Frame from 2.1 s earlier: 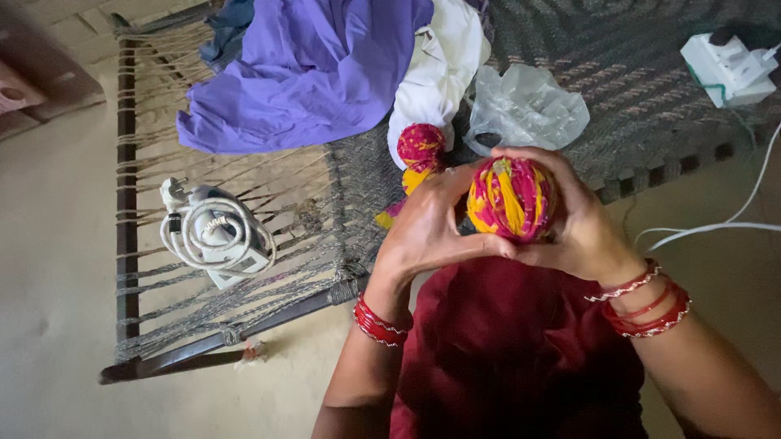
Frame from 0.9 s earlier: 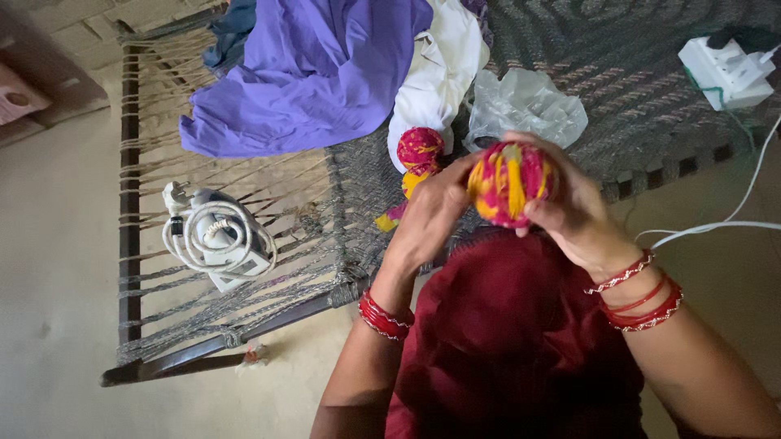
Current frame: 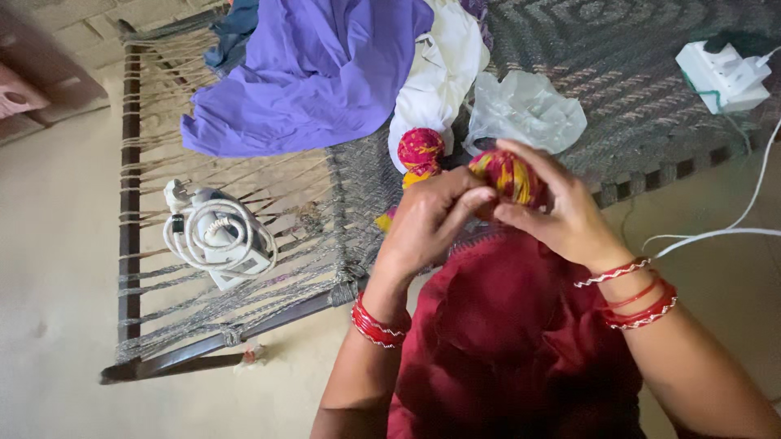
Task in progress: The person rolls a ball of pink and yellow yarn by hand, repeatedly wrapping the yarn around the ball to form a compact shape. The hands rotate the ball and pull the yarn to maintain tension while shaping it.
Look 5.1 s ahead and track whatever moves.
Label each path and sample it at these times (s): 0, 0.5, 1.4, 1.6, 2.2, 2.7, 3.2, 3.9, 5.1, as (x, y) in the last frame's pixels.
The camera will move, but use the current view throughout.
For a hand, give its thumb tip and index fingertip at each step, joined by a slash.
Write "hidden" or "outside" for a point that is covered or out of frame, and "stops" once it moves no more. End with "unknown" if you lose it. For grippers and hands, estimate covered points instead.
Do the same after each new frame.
large pink and yellow yarn ball: (508, 180) (502, 216) (528, 165) (535, 157) (497, 209) (521, 190) (542, 153) (506, 212) (517, 199)
small pink and yellow yarn ball: hidden hidden hidden (461, 188) (461, 188) (461, 188) (461, 188) (372, 227) (353, 214)
left hand: (489, 192)/(483, 192) (473, 171)/(475, 175) (493, 192)/(483, 196) (503, 204)/(489, 206) (488, 188)/(477, 189) (477, 170)/(482, 166) (511, 191)/(501, 191) (496, 181)/(487, 186) (515, 235)/(491, 173)
right hand: (497, 213)/(505, 144) (540, 218)/(497, 182) (534, 187)/(551, 131) (520, 185)/(563, 122) (504, 218)/(491, 172) (568, 182)/(503, 168) (553, 170)/(566, 115) (520, 203)/(492, 184) (538, 197)/(516, 165)

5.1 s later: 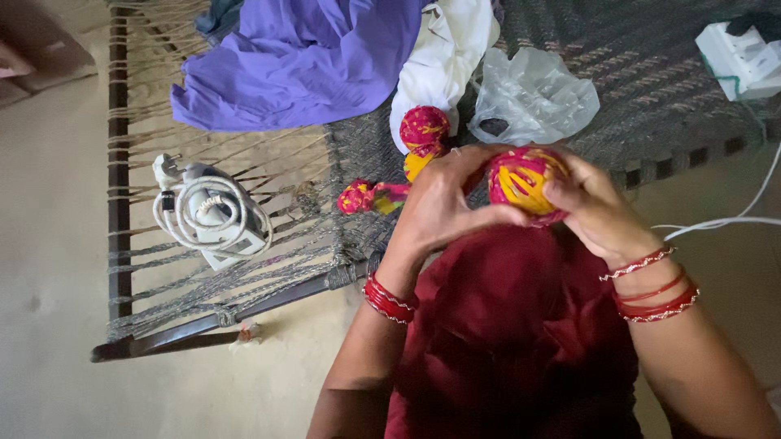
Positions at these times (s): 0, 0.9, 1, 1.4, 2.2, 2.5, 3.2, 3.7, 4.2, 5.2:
large pink and yellow yarn ball: (528, 185) (547, 152) (555, 138) (537, 139) (526, 191) (564, 144) (526, 159) (521, 209) (551, 139) (514, 195)
small pink and yellow yarn ball: (356, 196) (356, 196) (356, 196) (356, 196) (349, 190) (352, 199) (385, 216) (379, 191) (401, 192) (374, 106)
left hand: (527, 222)/(503, 157) (493, 170)/(495, 180) (503, 179)/(499, 189) (521, 204)/(518, 190) (490, 147)/(492, 154) (508, 163)/(509, 159) (506, 172)/(496, 172) (486, 154)/(485, 159) (504, 175)/(495, 182) (484, 150)/(489, 154)
right hand: (550, 183)/(527, 150) (576, 178)/(575, 123) (577, 162)/(583, 120) (528, 161)/(571, 120) (570, 195)/(513, 147) (598, 152)/(558, 119) (511, 187)/(532, 123) (555, 200)/(505, 173) (566, 159)/(581, 111) (554, 185)/(507, 158)

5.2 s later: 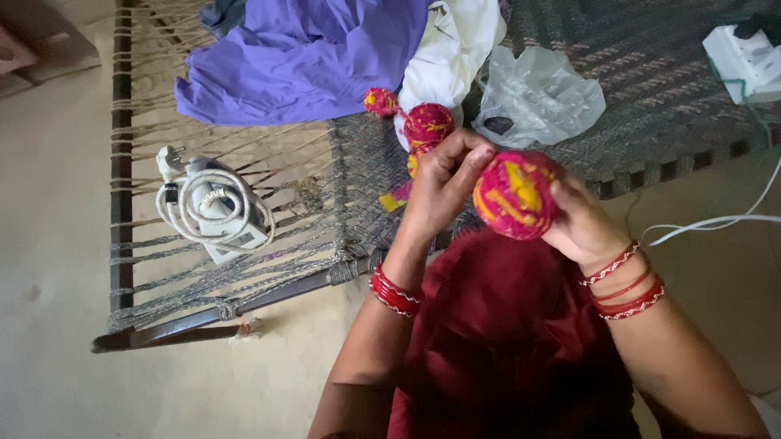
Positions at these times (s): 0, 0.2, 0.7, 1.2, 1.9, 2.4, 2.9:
large pink and yellow yarn ball: (519, 194) (527, 181) (521, 183) (521, 202) (570, 128) (509, 206) (537, 189)
small pink and yellow yarn ball: (381, 102) (381, 104) (381, 104) (381, 104) (392, 121) (379, 120) (379, 120)
left hand: (489, 148)/(494, 153) (517, 178)/(505, 141) (534, 228)/(497, 142) (479, 157)/(480, 157) (524, 201)/(519, 197) (511, 181)/(491, 177) (493, 157)/(494, 165)
right hand: (559, 185)/(512, 158) (577, 162)/(517, 154) (564, 177)/(520, 153) (540, 214)/(519, 159) (563, 149)/(601, 100) (519, 210)/(502, 166) (585, 190)/(531, 149)

